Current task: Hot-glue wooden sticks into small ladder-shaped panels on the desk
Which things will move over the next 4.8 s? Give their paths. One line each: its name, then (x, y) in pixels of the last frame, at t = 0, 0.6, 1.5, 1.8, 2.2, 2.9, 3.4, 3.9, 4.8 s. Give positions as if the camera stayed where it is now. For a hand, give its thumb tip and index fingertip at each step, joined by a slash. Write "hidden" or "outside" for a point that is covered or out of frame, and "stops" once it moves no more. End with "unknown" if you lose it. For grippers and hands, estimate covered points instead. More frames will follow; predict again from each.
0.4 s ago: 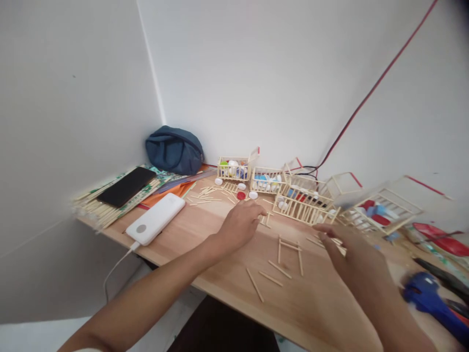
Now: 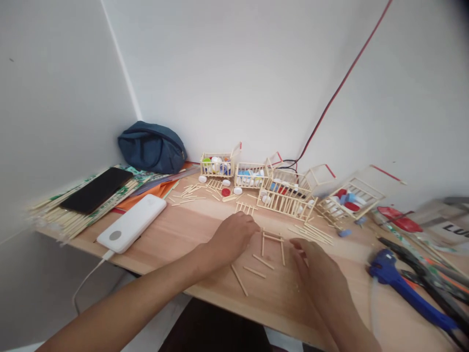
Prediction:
left hand: (252, 233)/(258, 237) (262, 246)/(265, 243) (265, 248)/(259, 252) (264, 250)/(259, 251) (263, 250)/(260, 250) (265, 251)/(263, 249) (265, 249)/(267, 249) (265, 250)/(268, 247) (258, 259)/(258, 263)
right hand: (295, 249)/(290, 246) (290, 254)/(278, 242) (276, 238)/(274, 239) (273, 236)/(273, 240) (273, 235)/(273, 242) (286, 248)/(280, 241) (284, 249)/(276, 241) (280, 252)/(271, 237) (423, 299)/(420, 291)

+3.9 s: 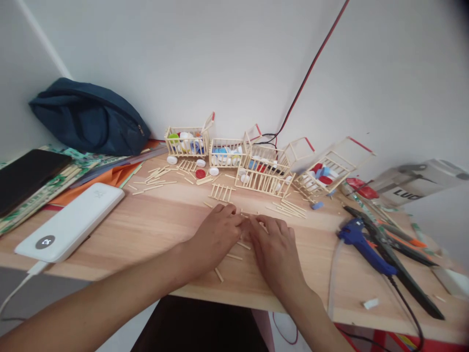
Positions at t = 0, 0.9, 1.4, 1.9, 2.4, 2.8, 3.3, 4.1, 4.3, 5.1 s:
blue hot glue gun: (361, 242) (361, 242) (362, 239) outside (319, 236) (309, 235) (300, 231) stops
partly built stick ladder panel: (246, 220) (255, 223) (255, 223) (255, 223) (255, 223) (259, 221) stops
short wooden stick: (244, 245) (244, 245) (244, 245) (250, 226) (255, 224) (256, 223) hidden hidden hidden hidden
left hand: (241, 234)/(245, 230) (233, 244)/(233, 248) (229, 258)/(236, 250) (244, 227)/(248, 229) (252, 221)/(252, 227) (253, 221)/(254, 226) (249, 225)/(255, 232) (250, 238)/(264, 238) stops
right hand: (256, 233)/(248, 219) (375, 259)/(372, 251) (364, 249)/(369, 247) (434, 256)/(406, 260) (315, 244)/(300, 252) (303, 246)/(297, 259) (298, 243)/(298, 260) (297, 247)/(300, 263) (297, 247)/(300, 263) (295, 248)/(297, 260)

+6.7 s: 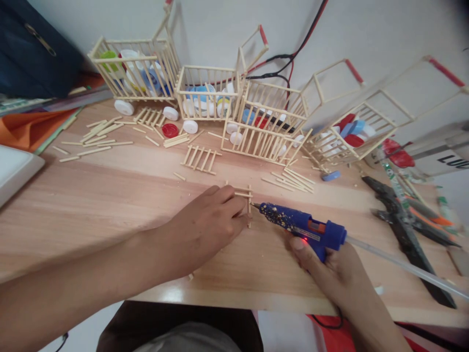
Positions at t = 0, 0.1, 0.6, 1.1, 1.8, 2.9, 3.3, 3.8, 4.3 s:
blue hot glue gun: (306, 228) (306, 228) (308, 227) (352, 228) (340, 218) (344, 224) stops
left hand: (233, 225)/(247, 223) (234, 224)/(247, 223) (233, 224)/(246, 224) (230, 221)/(244, 224) (243, 201)/(244, 203) (241, 203)/(240, 206) stops
right hand: (290, 236)/(301, 255) (291, 235)/(303, 258) (292, 237)/(297, 249) (341, 247)/(318, 241) (333, 228)/(339, 217) (280, 222)/(260, 199) (278, 224)/(259, 201) (274, 223)/(255, 201) (271, 224)/(253, 204)

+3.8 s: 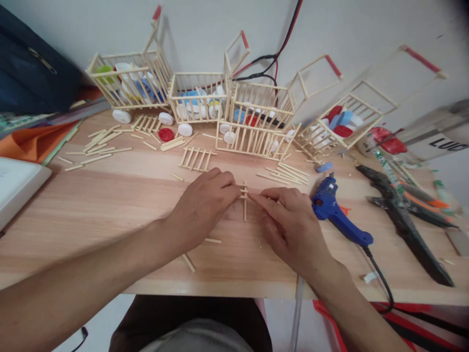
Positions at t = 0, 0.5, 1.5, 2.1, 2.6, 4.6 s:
blue hot glue gun: (334, 210) (334, 210) (334, 210) (334, 210) (334, 210) (411, 207)
partly built stick ladder panel: (243, 196) (242, 195) (234, 196) stops
short wooden stick: (243, 198) (242, 197) (234, 196) (232, 196) (232, 197) (220, 201)
left hand: (234, 200)/(236, 203) (235, 199)/(238, 202) (229, 192)/(230, 195) (219, 190)/(219, 197) (219, 192)/(219, 199) (220, 195)/(217, 202)
right hand: (269, 216)/(250, 196) (266, 216)/(248, 198) (262, 215)/(247, 199) (262, 215)/(247, 200) (269, 213)/(250, 194) (379, 215)/(373, 216)

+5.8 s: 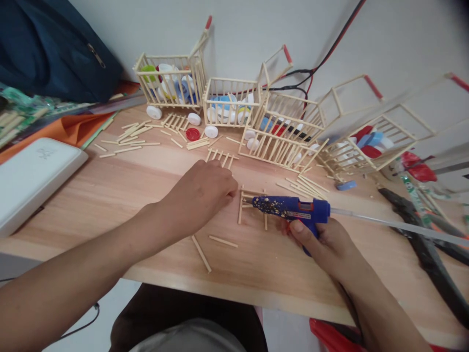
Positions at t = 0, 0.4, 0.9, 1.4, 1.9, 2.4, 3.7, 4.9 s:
blue hot glue gun: (293, 211) (293, 212) (291, 210) (290, 211) (291, 211) (290, 211) (290, 212) (336, 217)
left hand: (230, 196)/(228, 201) (229, 195)/(225, 202) (229, 194)/(225, 201) (229, 195)/(226, 200) (235, 204)/(233, 211) (238, 212)/(239, 222) stops
right hand: (290, 222)/(289, 234) (289, 221)/(294, 239) (287, 220)/(300, 239) (286, 222)/(287, 232) (286, 222)/(289, 234) (286, 222)/(286, 232) (285, 221)/(286, 233) (321, 236)/(308, 232)

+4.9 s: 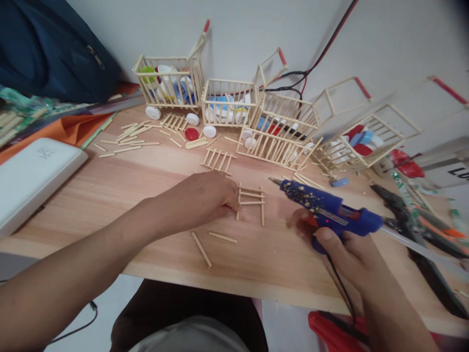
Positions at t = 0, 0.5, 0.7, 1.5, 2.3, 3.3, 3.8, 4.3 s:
blue hot glue gun: (330, 210) (381, 224) (373, 224) (372, 231) stops
right hand: (315, 229)/(303, 227) (373, 236)/(383, 224) (367, 235)/(375, 226) (253, 202)/(251, 204) (252, 200)/(253, 204) (257, 207)/(248, 198) (264, 213)/(254, 198) (263, 223)/(254, 204)

